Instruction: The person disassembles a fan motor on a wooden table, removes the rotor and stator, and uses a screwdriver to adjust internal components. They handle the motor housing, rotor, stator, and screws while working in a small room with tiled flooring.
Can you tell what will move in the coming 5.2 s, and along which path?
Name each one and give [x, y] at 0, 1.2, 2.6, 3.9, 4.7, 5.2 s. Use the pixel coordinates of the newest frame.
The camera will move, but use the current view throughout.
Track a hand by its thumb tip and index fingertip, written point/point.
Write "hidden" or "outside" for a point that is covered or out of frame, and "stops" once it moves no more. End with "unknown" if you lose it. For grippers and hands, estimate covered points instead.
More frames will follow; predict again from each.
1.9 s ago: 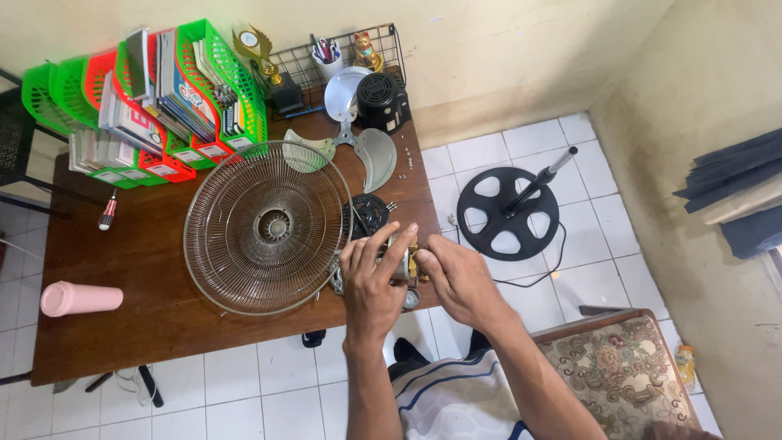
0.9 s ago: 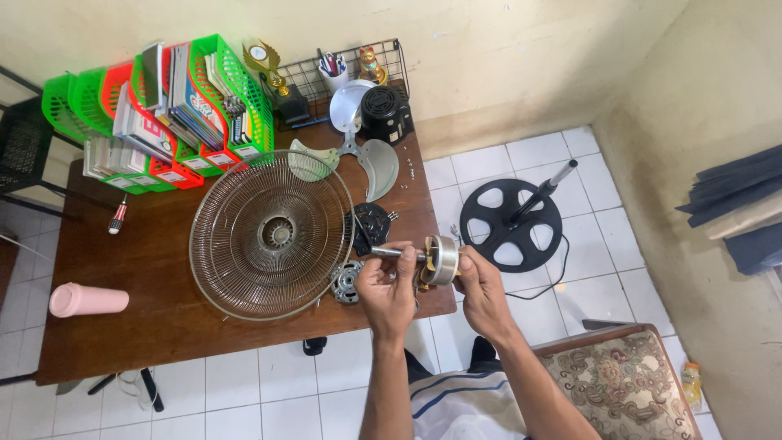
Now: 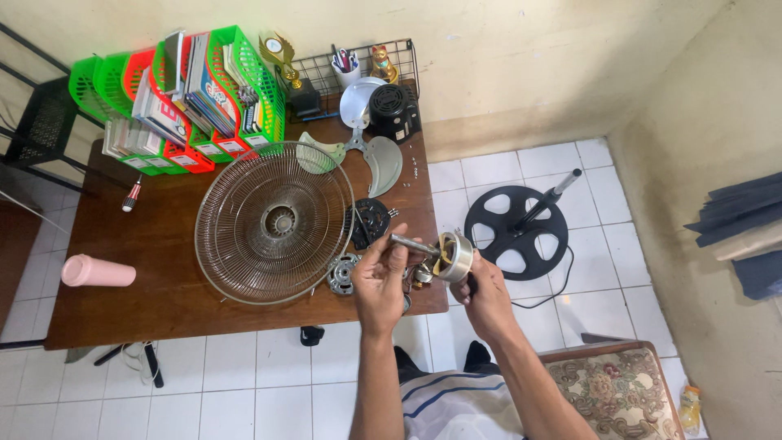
metal rotor with shaft: [451, 257] [451, 273] [365, 278] [386, 262] stops
left hand: [403, 247]/[407, 228] [462, 294]/[447, 250] [393, 292]/[354, 268] [395, 283]/[379, 251] stops
right hand: [477, 251]/[461, 275] [497, 276]/[485, 266] [371, 289]/[365, 274] [390, 275]/[385, 263] stops

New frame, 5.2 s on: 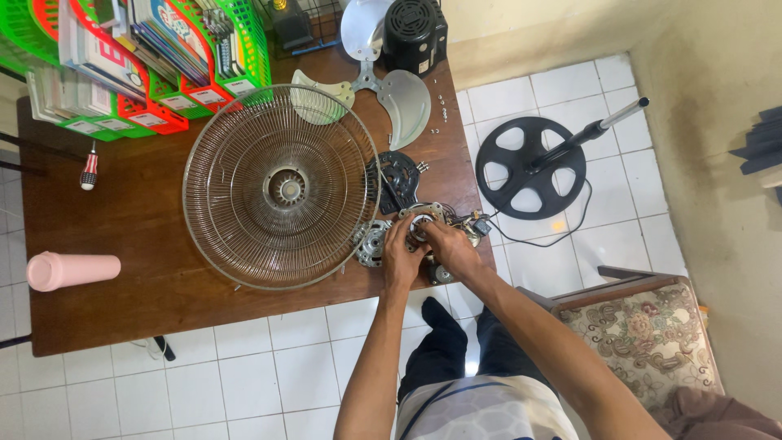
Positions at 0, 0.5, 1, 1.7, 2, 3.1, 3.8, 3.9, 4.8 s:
right hand: [427, 238]/[424, 229] [429, 243]/[424, 226] [430, 236]/[431, 227] [432, 242]/[434, 229] [430, 237]/[432, 226] [424, 232]/[426, 224] [442, 251]/[421, 221] [447, 256]/[423, 225] [428, 240]/[425, 223]

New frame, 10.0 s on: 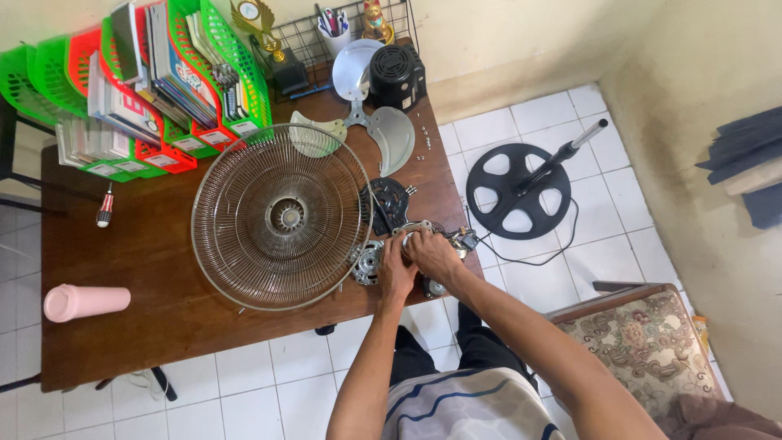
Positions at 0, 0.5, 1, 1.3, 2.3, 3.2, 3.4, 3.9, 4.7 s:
silver motor housing end cover: [369, 263] [369, 263] [369, 263] [369, 263] [369, 263] [373, 270] [373, 273] [377, 294] [389, 262]
left hand: [420, 266]/[404, 232] [422, 261]/[404, 231] [414, 270]/[392, 243] [401, 287]/[372, 265] [373, 333]/[352, 327] [381, 286]/[353, 281] [377, 286]/[354, 281] [379, 307]/[372, 301] [382, 303]/[366, 275]
right hand: [417, 254]/[417, 242] [409, 247]/[420, 248] [435, 258]/[443, 236] [449, 276]/[453, 246] [403, 322]/[394, 290] [383, 296]/[382, 255] [384, 297]/[385, 260] [396, 301]/[395, 273] [447, 275]/[428, 251]

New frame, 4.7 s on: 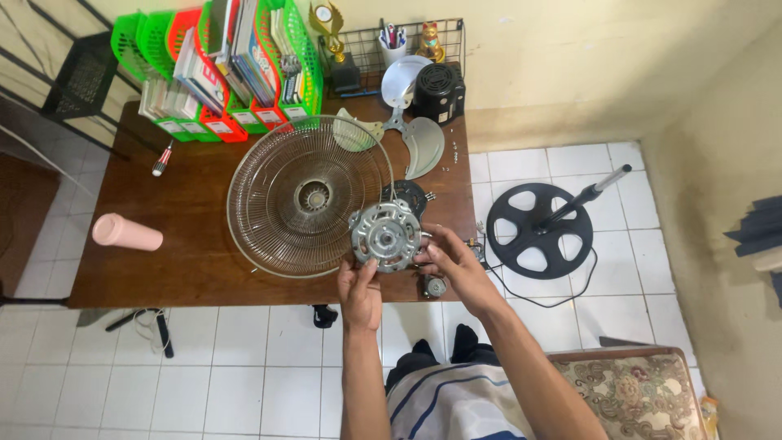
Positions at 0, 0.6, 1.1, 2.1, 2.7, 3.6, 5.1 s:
silver motor housing end cover: [387, 236] [388, 218] [378, 234] [384, 211] [409, 223] [436, 224] [505, 225]
left hand: [373, 264]/[364, 240] [360, 237]/[361, 213] [355, 246]/[354, 218] [371, 240]/[378, 218] [362, 235]/[380, 218] [381, 232]/[411, 215] [453, 245]/[462, 218]
right hand: [432, 248]/[422, 230] [431, 227]/[418, 221] [414, 247]/[408, 237] [389, 258]/[387, 239] [425, 250]/[453, 213] [465, 252]/[480, 219] [543, 260]/[544, 216]

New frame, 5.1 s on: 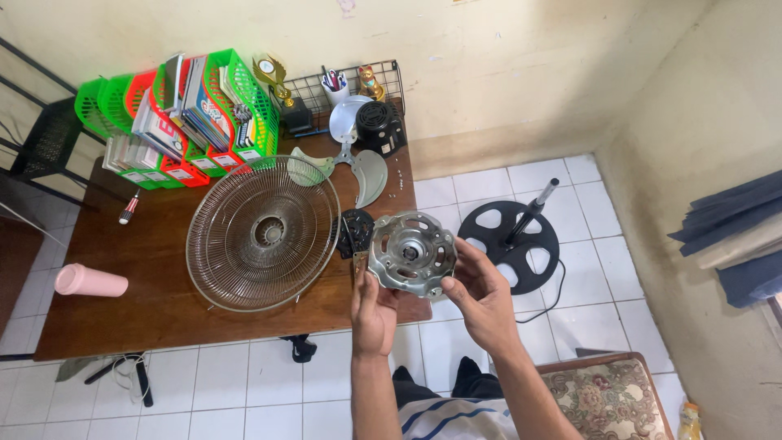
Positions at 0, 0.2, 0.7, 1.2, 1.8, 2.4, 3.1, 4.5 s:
silver motor housing end cover: [412, 253] [409, 257] [409, 253] [408, 252] [373, 262] [351, 269] [360, 274] [369, 271]
left hand: [368, 274]/[381, 248] [366, 273]/[383, 254] [372, 274]/[358, 246] [405, 285]/[406, 271] [336, 279]/[350, 272] [322, 291]/[337, 280] [342, 282]/[339, 263] [354, 277]/[351, 266]
right hand: [444, 283]/[450, 242] [442, 284]/[445, 249] [438, 282]/[438, 251] [430, 291]/[427, 268] [422, 274]/[415, 255] [378, 271]/[379, 267] [380, 273]/[382, 274] [380, 270]/[386, 269]

